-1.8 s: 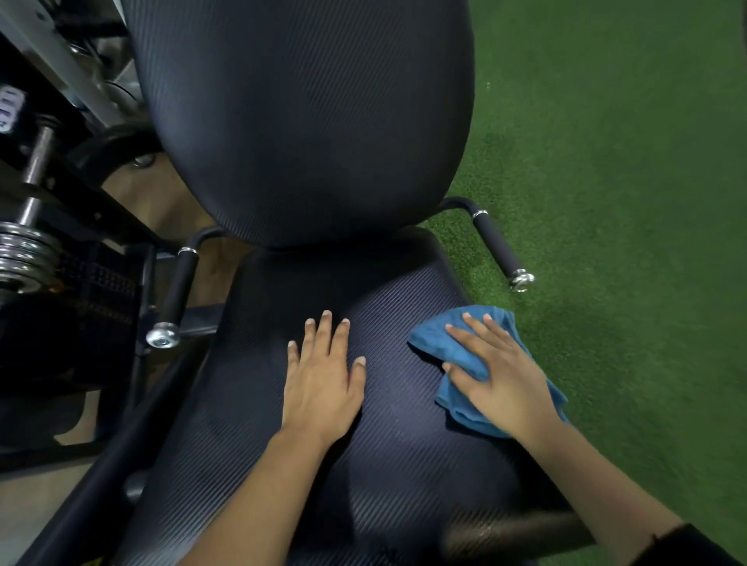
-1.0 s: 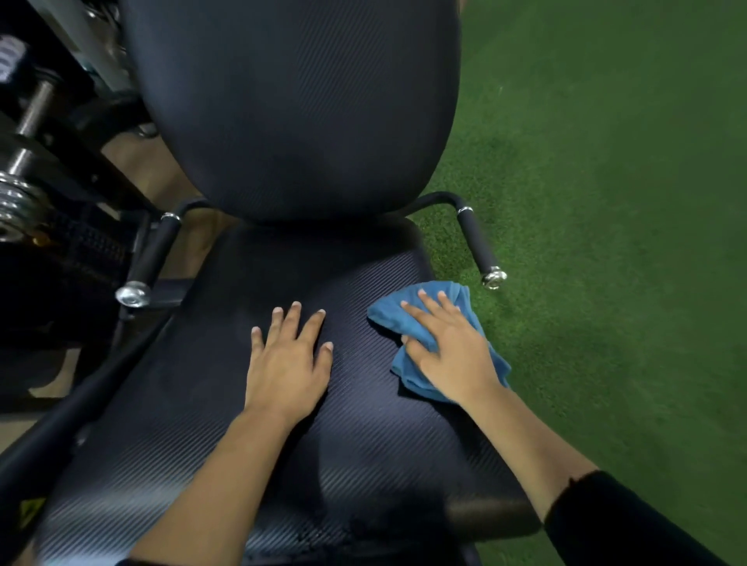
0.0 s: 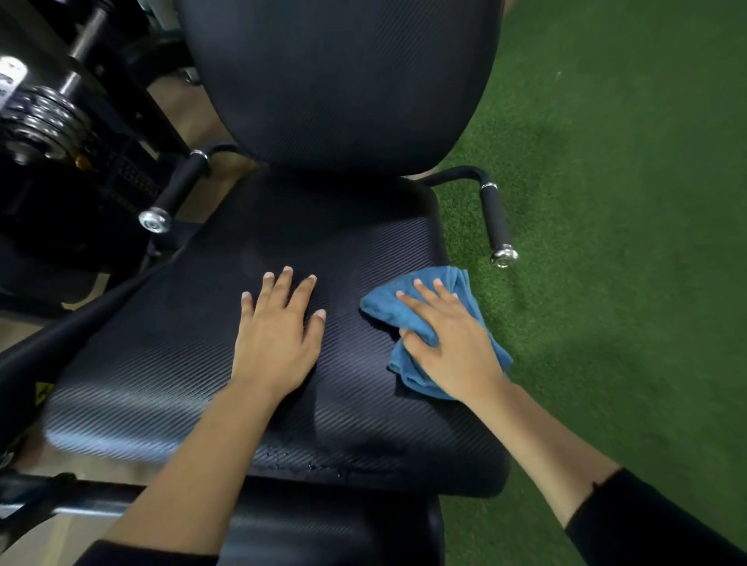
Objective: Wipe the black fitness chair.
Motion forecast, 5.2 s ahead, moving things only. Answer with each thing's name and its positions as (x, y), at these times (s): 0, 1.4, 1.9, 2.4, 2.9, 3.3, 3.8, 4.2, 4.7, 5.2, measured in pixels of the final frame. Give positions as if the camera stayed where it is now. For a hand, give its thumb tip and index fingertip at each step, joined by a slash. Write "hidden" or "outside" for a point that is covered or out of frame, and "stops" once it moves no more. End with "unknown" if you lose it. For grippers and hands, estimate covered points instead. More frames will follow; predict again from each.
blue cleaning cloth: (433, 328) (351, 318) (355, 300) (299, 264) (271, 251) (284, 217) (293, 241) (283, 294) (287, 296) (286, 357)
left hand: (318, 308)/(307, 273) (256, 302)/(244, 270) (259, 286)/(247, 255) (207, 263)/(200, 232) (192, 256)/(193, 223) (203, 252)/(204, 220) (194, 261)/(191, 223) (181, 289)/(178, 249) (198, 306)/(193, 260) (199, 326)/(196, 277)
right hand: (403, 327)/(398, 289) (310, 323)/(302, 284) (318, 305)/(311, 267) (262, 266)/(261, 234) (241, 257)/(237, 227) (258, 209)/(261, 183) (262, 238)/(265, 213) (248, 295)/(252, 268) (249, 290)/(256, 263) (239, 353)/(251, 316)

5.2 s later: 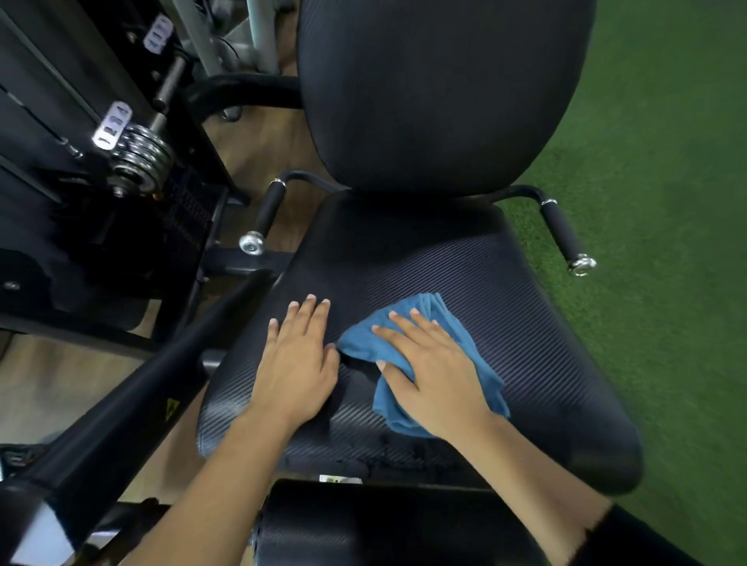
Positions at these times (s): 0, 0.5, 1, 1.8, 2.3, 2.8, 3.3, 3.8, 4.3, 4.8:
blue cleaning cloth: (421, 362) (432, 405) (449, 420) (459, 428) (530, 437) (576, 442) (557, 442) (481, 436) (503, 439) (362, 423)
left hand: (330, 337)/(322, 291) (343, 387)/(336, 323) (406, 473)/(371, 354) (393, 488)/(368, 361) (392, 489)/(364, 365) (389, 488)/(362, 366) (390, 488)/(367, 369) (365, 520)/(345, 391) (318, 501)/(301, 384) (284, 476)/(265, 371)
right hand: (383, 359)/(376, 326) (387, 433)/(384, 369) (394, 503)/(392, 387) (408, 508)/(412, 389) (462, 513)/(473, 390) (511, 513)/(522, 396) (506, 512)/(513, 407) (431, 503)/(437, 401) (445, 503)/(464, 398) (314, 477)/(323, 391)

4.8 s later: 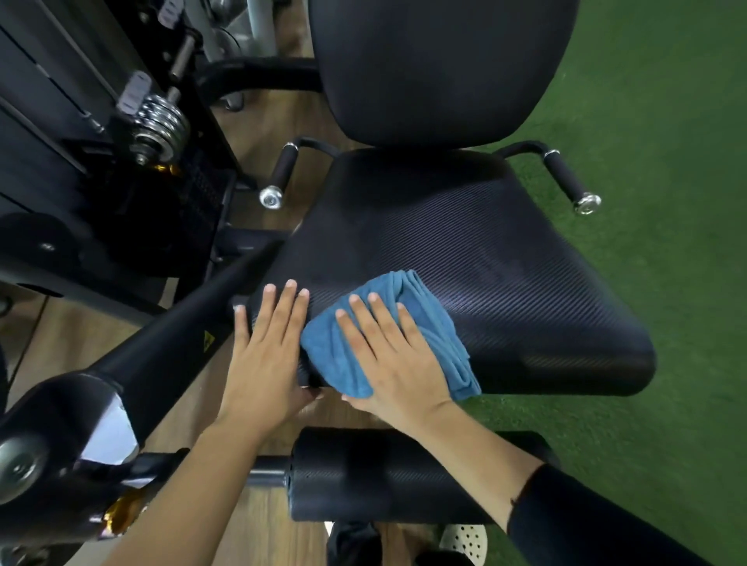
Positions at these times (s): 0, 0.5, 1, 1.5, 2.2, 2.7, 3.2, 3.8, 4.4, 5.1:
blue cleaning cloth: (390, 337) (509, 344) (397, 336) (511, 337) (396, 319) (393, 325) (306, 325) (273, 338) (301, 330) (361, 277)
left hand: (318, 395)/(296, 295) (323, 406)/(310, 296) (308, 400)/(292, 296) (314, 409)/(304, 298) (319, 381)/(305, 287) (474, 367)/(412, 280) (365, 402)/(348, 307) (319, 401)/(324, 307) (352, 401)/(346, 298) (422, 249)/(390, 218)
right hand: (347, 390)/(352, 310) (452, 403)/(474, 311) (357, 408)/(363, 308) (445, 404)/(472, 302) (413, 314)/(440, 247) (497, 304)/(503, 274) (495, 304)/(501, 274) (433, 378)/(455, 285) (437, 382)/(466, 288) (448, 256)/(469, 226)

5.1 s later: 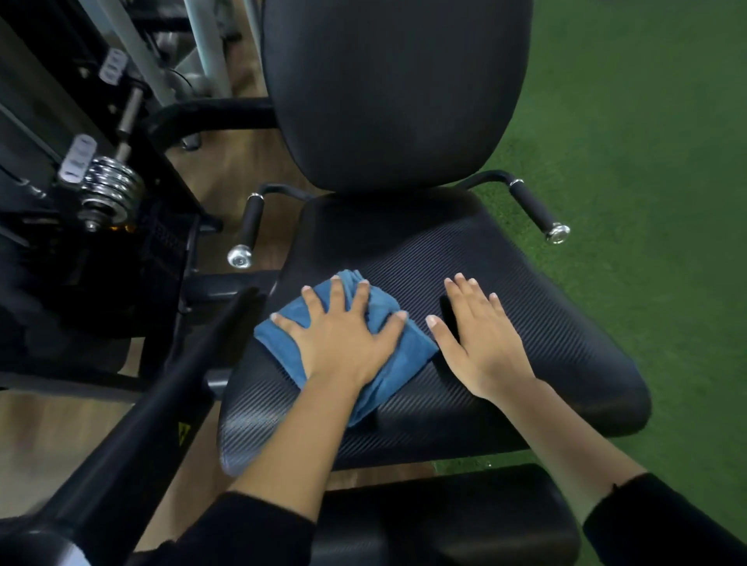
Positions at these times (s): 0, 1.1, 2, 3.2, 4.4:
blue cleaning cloth: (345, 344) (373, 317) (357, 287) (395, 314) (318, 315)
left hand: (406, 311)/(369, 276) (428, 281)/(358, 262) (389, 264)/(368, 237) (425, 294)/(414, 264) (343, 295)/(338, 268)
right hand: (434, 318)/(450, 277) (476, 273)/(476, 247) (484, 268)/(481, 241) (500, 303)/(497, 269) (485, 299)/(489, 267)

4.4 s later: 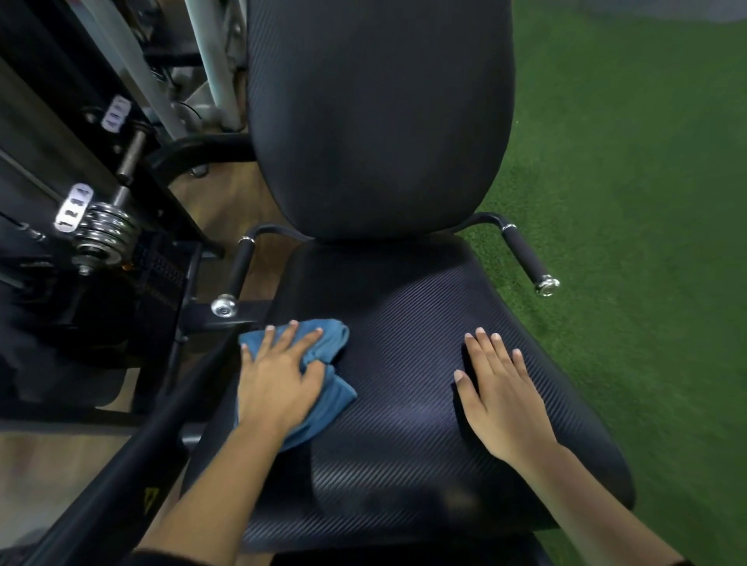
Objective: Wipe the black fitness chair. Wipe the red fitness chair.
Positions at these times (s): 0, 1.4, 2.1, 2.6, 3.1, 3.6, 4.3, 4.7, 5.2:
blue cleaning cloth: (292, 378) (353, 387) (347, 398) (315, 443) outside hidden hidden hidden hidden
left hand: (316, 361)/(317, 325) (385, 410)/(383, 371) (384, 428)/(382, 381) (351, 463)/(355, 409) outside unknown
right hand: (461, 369)/(469, 329) (484, 351)/(478, 309) (459, 372)/(456, 324) (446, 424)/(448, 351) outside unknown

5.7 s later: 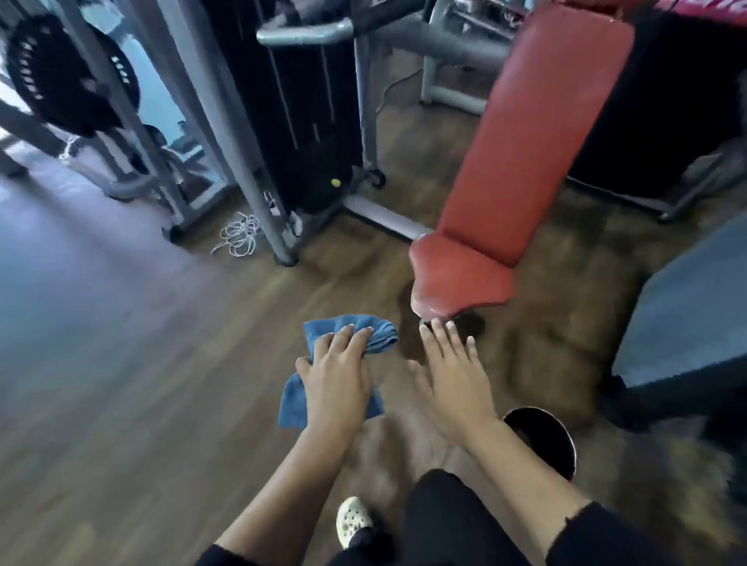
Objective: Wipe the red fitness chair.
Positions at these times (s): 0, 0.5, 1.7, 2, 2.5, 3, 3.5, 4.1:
blue cleaning cloth: (335, 366) (399, 264) (436, 262) (436, 256) (435, 255) (426, 255) (427, 251) (429, 257)
left hand: (355, 362)/(365, 338) (417, 265)/(425, 254) (461, 263)/(468, 257) (460, 256)/(467, 248) (457, 258)/(465, 250) (444, 257)/(452, 249) (447, 249)/(455, 241) (446, 260)/(457, 253)
right hand: (412, 355)/(425, 335) (460, 271)/(473, 266) (465, 276)/(480, 266) stops

